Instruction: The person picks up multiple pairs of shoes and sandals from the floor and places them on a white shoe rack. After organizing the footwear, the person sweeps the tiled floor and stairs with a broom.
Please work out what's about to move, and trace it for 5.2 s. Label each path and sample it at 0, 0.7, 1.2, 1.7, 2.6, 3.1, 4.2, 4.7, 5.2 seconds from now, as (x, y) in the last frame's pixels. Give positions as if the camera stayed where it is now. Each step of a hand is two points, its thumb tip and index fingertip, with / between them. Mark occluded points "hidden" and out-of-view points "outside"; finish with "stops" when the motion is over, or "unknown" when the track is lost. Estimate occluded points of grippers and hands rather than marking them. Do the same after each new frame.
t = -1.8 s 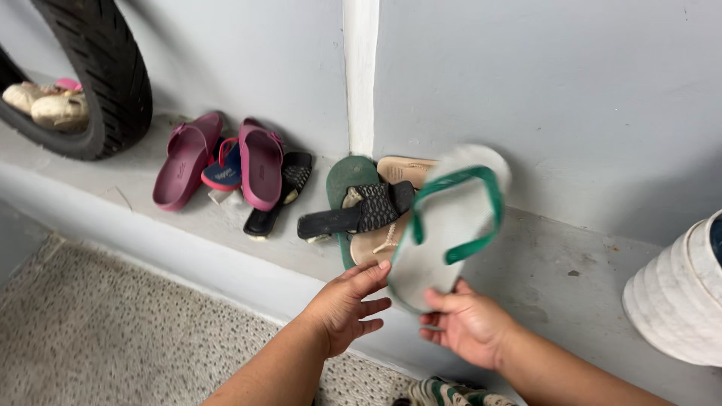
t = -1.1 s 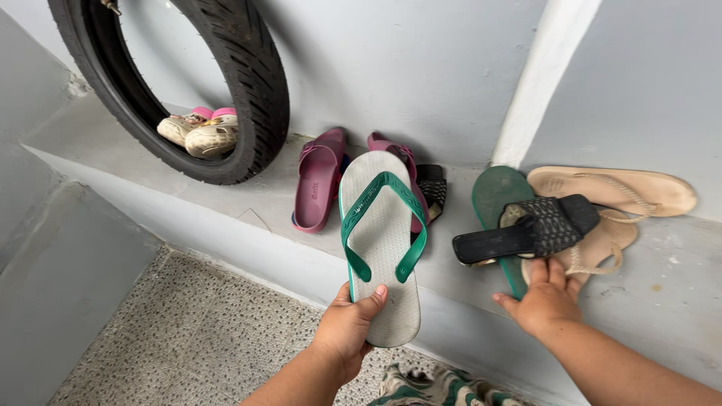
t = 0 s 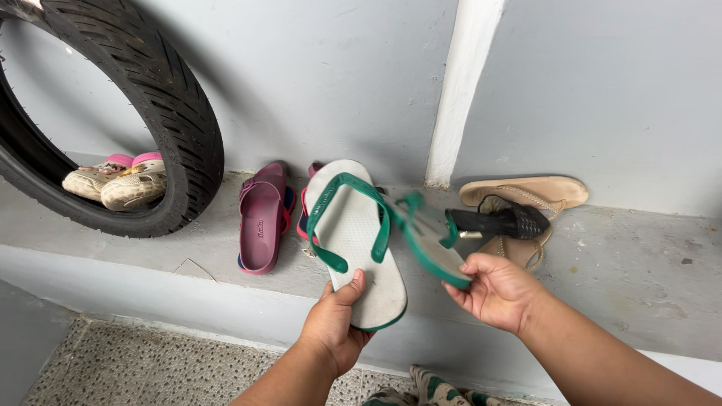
white flip-flop with green straps: (355, 244) (462, 240) (476, 246) (498, 257) stops
white flip-flop with green straps: (429, 238) (542, 234) (576, 244) (602, 262) stops
pink buckle slide (left foot): (262, 218) (262, 218) (262, 218) (262, 218) (250, 202) (297, 170) hidden hidden hidden
pink buckle slide (right foot): (316, 170) (316, 170) (316, 170) (316, 170) (342, 203) (397, 183) hidden hidden hidden
left hand: (360, 269)/(358, 268) (482, 263)/(465, 263) (504, 274)/(463, 293) (316, 310)/(313, 316) (258, 258)/(262, 269) (310, 253)/(303, 254) unknown
right hand: (461, 264)/(457, 262) (569, 287)/(548, 263) (559, 317)/(556, 296) (454, 276)/(446, 285) (384, 258)/(378, 263) (407, 276)/(414, 255) unknown

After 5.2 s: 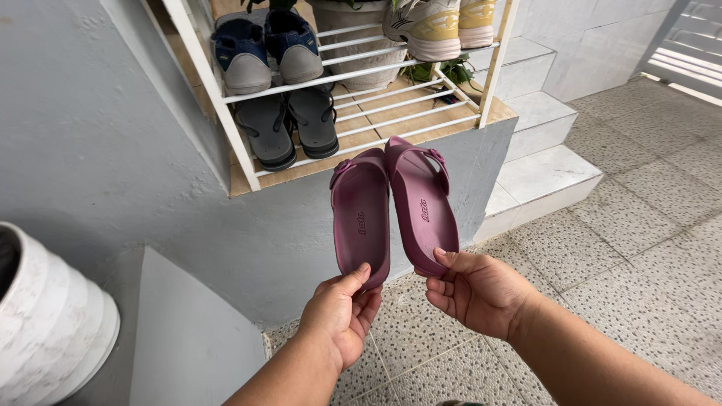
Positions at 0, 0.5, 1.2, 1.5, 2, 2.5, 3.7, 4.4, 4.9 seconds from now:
pink buckle slide (left foot): (361, 217) (377, 165) (398, 98) (407, 106) (421, 114) (431, 114) hidden hidden hidden
pink buckle slide (right foot): (423, 205) (436, 153) (453, 78) (456, 84) (457, 90) (458, 90) hidden hidden hidden
left hand: (366, 265)/(366, 270) (384, 211)/(383, 217) (411, 119)/(409, 127) (420, 117)/(418, 125) (433, 121)/(421, 133) (439, 120)/(421, 128) outside outside unknown
right hand: (439, 249)/(431, 258) (455, 200)/(451, 206) (460, 103)/(457, 111) (458, 106)/(456, 113) (458, 116)/(469, 114) (465, 116)/(473, 118) (314, 269)/(316, 275) outside outside

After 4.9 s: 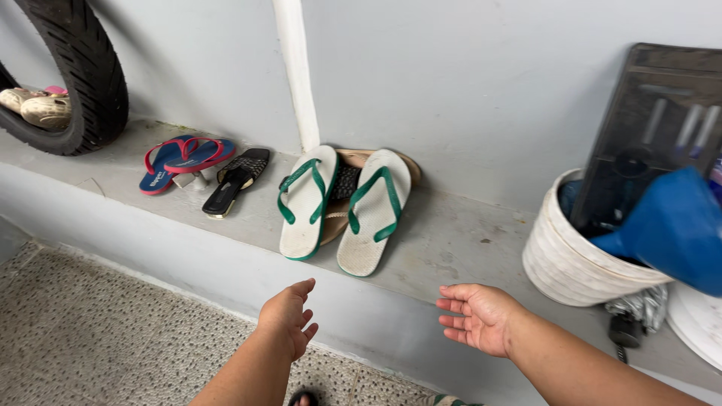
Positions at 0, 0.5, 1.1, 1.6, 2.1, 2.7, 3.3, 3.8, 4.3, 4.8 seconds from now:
white flip-flop with green straps: (307, 203) (306, 228) (334, 220) (407, 264) outside hidden hidden hidden hidden hidden
white flip-flop with green straps: (373, 212) (379, 240) (391, 231) (472, 307) outside hidden hidden hidden hidden hidden
left hand: (314, 281)/(305, 288) (297, 263)/(274, 268) (320, 246)/(316, 243) (372, 304)/(377, 287) outside unknown
right hand: (443, 289)/(442, 295) (370, 270)/(395, 272) (375, 249)/(384, 254) (434, 355)/(465, 341) outside unknown

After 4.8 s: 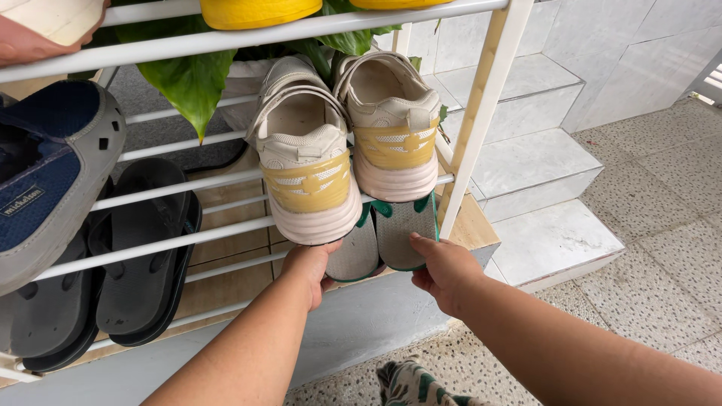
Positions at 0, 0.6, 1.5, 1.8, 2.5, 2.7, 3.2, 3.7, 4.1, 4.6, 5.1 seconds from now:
white flip-flop with green straps: (353, 250) (328, 259) (352, 250) (344, 252) (325, 247) (325, 247) hidden hidden hidden hidden hidden
white flip-flop with green straps: (407, 228) (381, 236) (397, 224) (403, 224) (397, 224) (397, 224) hidden hidden hidden hidden hidden
left hand: (342, 237)/(330, 236) (324, 252)/(312, 243) (334, 238)/(328, 235) (330, 238)/(316, 233) (270, 301)/(246, 296) (192, 374)/(176, 366) outside unknown
right hand: (414, 233)/(413, 247) (388, 250)/(390, 256) (406, 243)/(401, 254) (417, 239)/(414, 244) (354, 284)/(351, 295) (303, 312)/(302, 321) outside unknown

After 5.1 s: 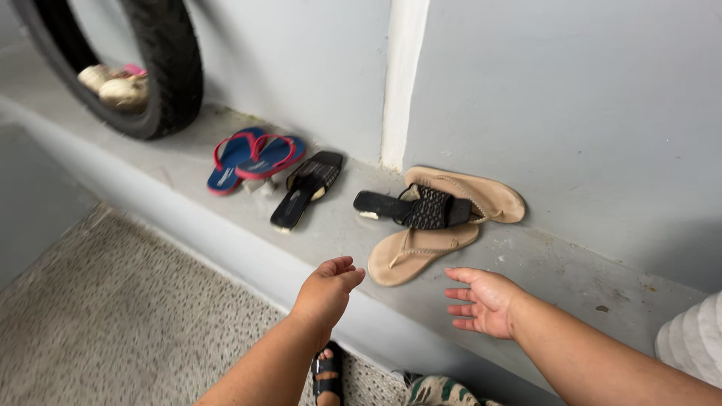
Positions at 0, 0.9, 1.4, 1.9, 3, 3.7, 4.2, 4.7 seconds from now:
black woven sandal: (413, 209) (407, 182) (399, 193) (358, 171) (358, 171) (358, 171) hidden hidden
tan flip-flop with braided straps: (420, 251) (444, 262) (470, 290) (449, 219) (636, 278) outside hidden hidden
tan flip-flop with braided straps: (466, 193) (466, 193) (466, 193) (487, 188) (549, 257) outside outside hidden
left hand: (361, 272)/(350, 263) (420, 210)/(424, 202) (393, 179)/(399, 179) (372, 155)/(373, 160) (572, 270)/(538, 254) outside outside unknown
right hand: (448, 271)/(450, 279) (446, 256)/(449, 243) (481, 265)/(471, 260) (470, 215)/(467, 209) (646, 238)/(634, 225) outside outside unknown

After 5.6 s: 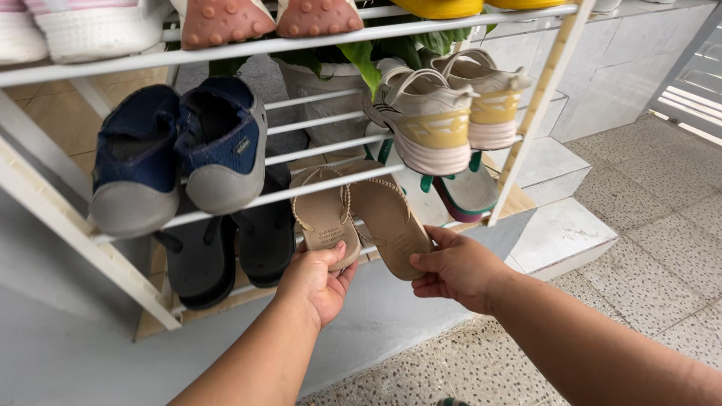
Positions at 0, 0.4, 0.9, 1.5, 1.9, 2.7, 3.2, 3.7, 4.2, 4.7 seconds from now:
tan flip-flop with braided straps: (387, 220) (358, 177) (356, 190) (361, 196) (357, 201) (357, 201) hidden hidden hidden hidden
tan flip-flop with braided straps: (325, 214) (311, 177) (317, 185) (320, 201) (315, 209) (315, 209) hidden hidden hidden hidden
left hand: (343, 246)/(326, 230) (337, 213)/(318, 207) (344, 221)/(341, 217) (330, 242)/(329, 240) (337, 277)/(315, 282) outside unknown
right hand: (412, 256)/(409, 233) (382, 216)/(387, 201) (387, 227)/(400, 215) (382, 229)/(388, 219) (393, 267)/(390, 263) outside unknown

